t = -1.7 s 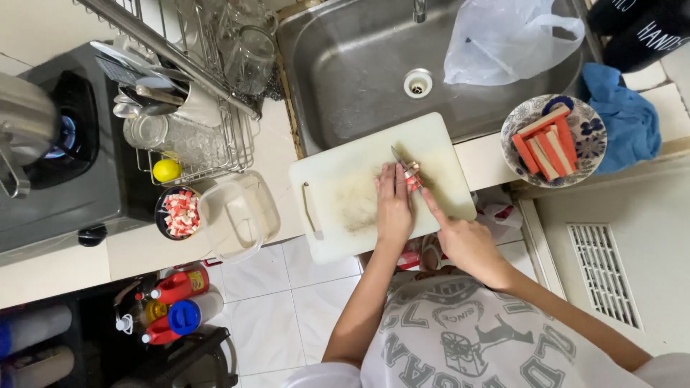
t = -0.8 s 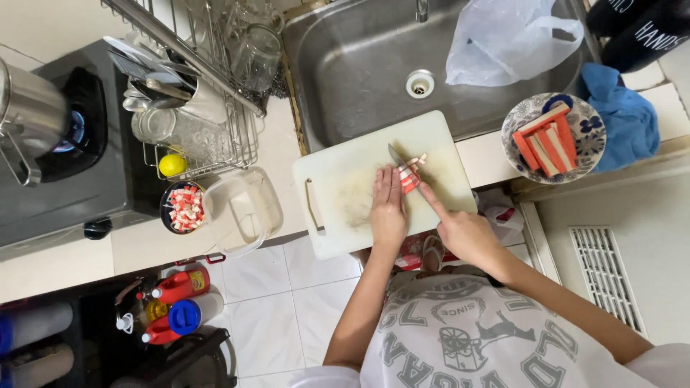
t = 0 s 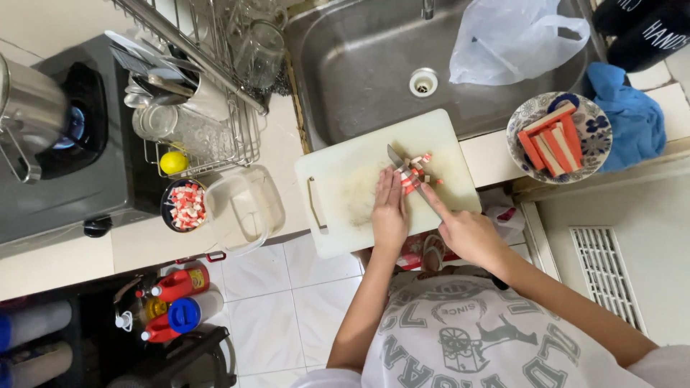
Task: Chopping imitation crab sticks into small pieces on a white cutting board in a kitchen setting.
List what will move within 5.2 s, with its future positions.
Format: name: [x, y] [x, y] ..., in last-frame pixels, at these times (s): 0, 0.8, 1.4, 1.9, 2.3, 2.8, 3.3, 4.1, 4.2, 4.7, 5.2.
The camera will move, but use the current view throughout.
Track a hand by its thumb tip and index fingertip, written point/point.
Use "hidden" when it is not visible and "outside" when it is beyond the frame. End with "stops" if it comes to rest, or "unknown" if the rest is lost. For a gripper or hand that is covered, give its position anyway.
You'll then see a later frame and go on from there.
cleaver knife with dark handle: [420, 189] [417, 193] [415, 192] [413, 195] [408, 198] [427, 201] [472, 222] [531, 191] [520, 185] [468, 189] [448, 195]
left hand: [403, 190]/[399, 172] [398, 192]/[396, 178] [397, 191]/[394, 179] [396, 192]/[392, 180] [396, 192]/[392, 185] [382, 192]/[378, 182] [395, 178]/[391, 174] [488, 172]/[482, 176] [458, 181]/[456, 175] [422, 207]/[391, 147] [418, 174]/[412, 169]
right hand: [446, 226]/[424, 189] [440, 229]/[418, 191] [436, 234]/[416, 194] [432, 235]/[413, 196] [426, 239]/[408, 198] [450, 233]/[432, 202] [495, 259]/[497, 229] [535, 229]/[546, 213] [527, 223]/[535, 211] [480, 210]/[481, 200] [465, 215]/[462, 203]

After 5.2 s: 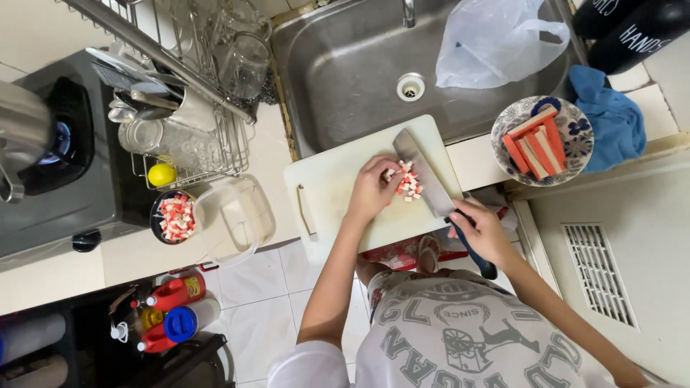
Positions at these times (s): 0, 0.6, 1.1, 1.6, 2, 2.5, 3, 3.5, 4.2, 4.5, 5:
cleaver knife with dark handle: [437, 195] [410, 208] [396, 210] [381, 213] [281, 227] [275, 214] [399, 201] [415, 199] [415, 191] [431, 203] [431, 205]
clear plastic container: [233, 219] [233, 219] [233, 219] [233, 219] [233, 219] [229, 214] [259, 204] [263, 199] stops
bunch of imitation crab pieces: [406, 182] [389, 184] [383, 188] [368, 189] [252, 201] [268, 198] stops
bunch of imitation crab sticks: [537, 151] [537, 151] [537, 151] [537, 151] [537, 151] [537, 151] [537, 151] [537, 151] [537, 151] [544, 150] [534, 125]
left hand: [406, 176]/[400, 170] [415, 194]/[395, 165] [405, 191]/[386, 166] [371, 182]/[368, 173] [256, 195]/[249, 187] [226, 202]/[214, 197] [269, 182]/[262, 178] [364, 206]/[363, 194] [525, 159]/[560, 144] [527, 171]/[560, 145] [539, 145]/[533, 119]
right hand: [453, 214]/[450, 202] [428, 219]/[421, 207] [409, 226]/[404, 211] [394, 227]/[386, 211] [294, 233]/[283, 222] [294, 221]/[285, 207] [418, 225]/[413, 198] [433, 223]/[431, 198] [428, 219]/[425, 211] [428, 217]/[427, 192] [440, 221]/[438, 201]

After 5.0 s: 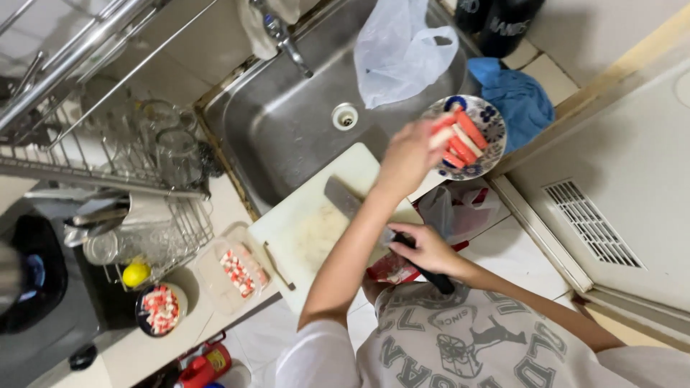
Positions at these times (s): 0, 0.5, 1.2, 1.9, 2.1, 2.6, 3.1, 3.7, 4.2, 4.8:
cleaver knife with dark handle: [381, 231] [390, 223] [355, 217] [356, 223] [357, 223] [360, 219] [361, 227] [358, 228] [362, 225] [356, 234]
bunch of imitation crab sticks: [442, 133] [314, 227] [312, 229] [311, 231] [310, 231] [307, 232] [325, 221] [347, 212] stops
left hand: [451, 150]/[439, 128] [315, 233]/[296, 236] [349, 217]/[330, 199] [348, 218]/[330, 204] [349, 218]/[331, 204] [341, 218]/[328, 204] [336, 229]/[320, 220] [349, 219]/[332, 204] [348, 214]/[335, 203] [331, 227]/[320, 222]
right hand: [393, 244]/[386, 225] [409, 238]/[404, 224] [379, 241]/[355, 212] [385, 252]/[356, 222] [386, 254]/[357, 225] [388, 246]/[365, 220] [386, 255]/[363, 226] [383, 255]/[359, 227] [386, 246]/[363, 221] [379, 260]/[360, 234]

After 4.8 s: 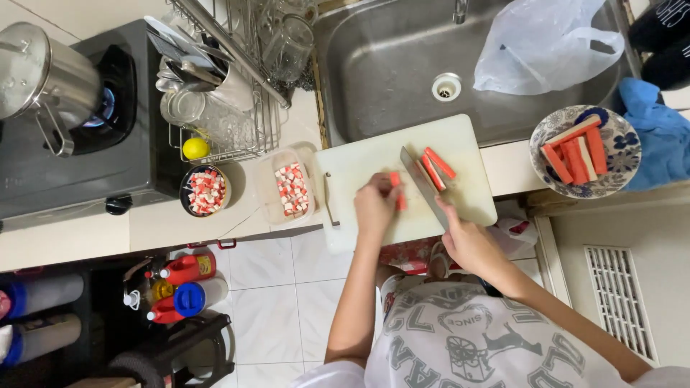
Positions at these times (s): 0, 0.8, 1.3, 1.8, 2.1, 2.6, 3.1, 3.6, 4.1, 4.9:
cleaver knife with dark handle: [437, 205] [433, 205] [438, 193] [441, 204] [442, 206] [489, 195] [468, 199] [463, 199] [440, 193] [435, 194]
bunch of imitation crab sticks: [420, 178] [427, 177] [426, 176] [431, 171] [438, 169] [437, 178] [431, 178] [421, 181] [415, 184] [412, 179]
left hand: [402, 189]/[393, 180] [419, 193]/[409, 174] [420, 192]/[410, 173] [414, 189]/[421, 189] [421, 184]/[430, 177] [434, 199]/[447, 164] [432, 196]/[421, 171] [430, 196]/[425, 170] [427, 195]/[410, 173] [418, 192]/[410, 166]
right hand: [450, 239]/[440, 207] [448, 241]/[435, 208] [456, 225]/[441, 193] [451, 234]/[445, 213] [452, 236]/[447, 218] [485, 220]/[492, 198] [465, 228]/[464, 194] [466, 227]/[465, 195] [444, 217]/[439, 184] [441, 221]/[435, 190]

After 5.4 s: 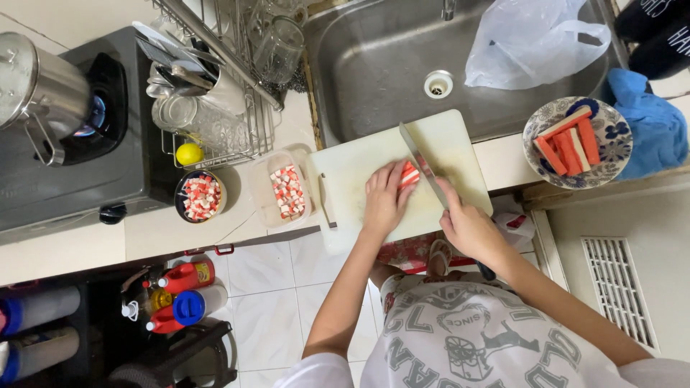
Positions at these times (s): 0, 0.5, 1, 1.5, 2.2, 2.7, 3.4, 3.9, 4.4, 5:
cleaver knife with dark handle: [434, 184] [428, 186] [430, 188] [424, 188] [421, 191] [421, 195] [415, 198] [412, 199] [414, 200] [421, 197]
left hand: [414, 187]/[404, 161] [414, 184]/[406, 167] [416, 187]/[401, 165] [410, 186]/[402, 174] [408, 190]/[401, 176] [408, 191]/[400, 178] [406, 193]/[395, 185] [398, 195]/[391, 184] stops
right hand: [446, 217]/[438, 184] [442, 221]/[432, 193] [447, 221]/[437, 195] [442, 224]/[433, 201] [439, 225]/[433, 209] [439, 227]/[435, 212] [432, 234]/[427, 220] [429, 233]/[425, 216] [431, 231]/[426, 214] [438, 228]/[430, 203]

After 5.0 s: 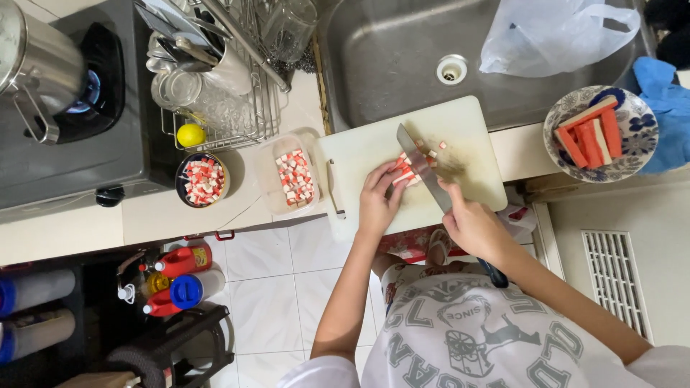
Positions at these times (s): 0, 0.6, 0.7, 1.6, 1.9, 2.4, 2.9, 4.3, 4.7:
cleaver knife with dark handle: [434, 186] [424, 189] [423, 188] [417, 193] [417, 192] [412, 194] [411, 193] [475, 197] [438, 205]
left hand: [408, 181]/[402, 173] [406, 182]/[402, 175] [406, 182]/[401, 175] [407, 188]/[398, 179] [405, 190]/[397, 178] [402, 188]/[394, 178] [400, 188]/[394, 179] [447, 191]/[417, 134] [433, 167]/[417, 151]
right hand: [451, 219]/[443, 192] [441, 222]/[434, 205] [438, 224]/[434, 209] [434, 226]/[430, 211] [433, 224]/[428, 203] [430, 228]/[421, 205] [426, 227]/[422, 202] [487, 221]/[487, 207] [451, 226]/[451, 210]

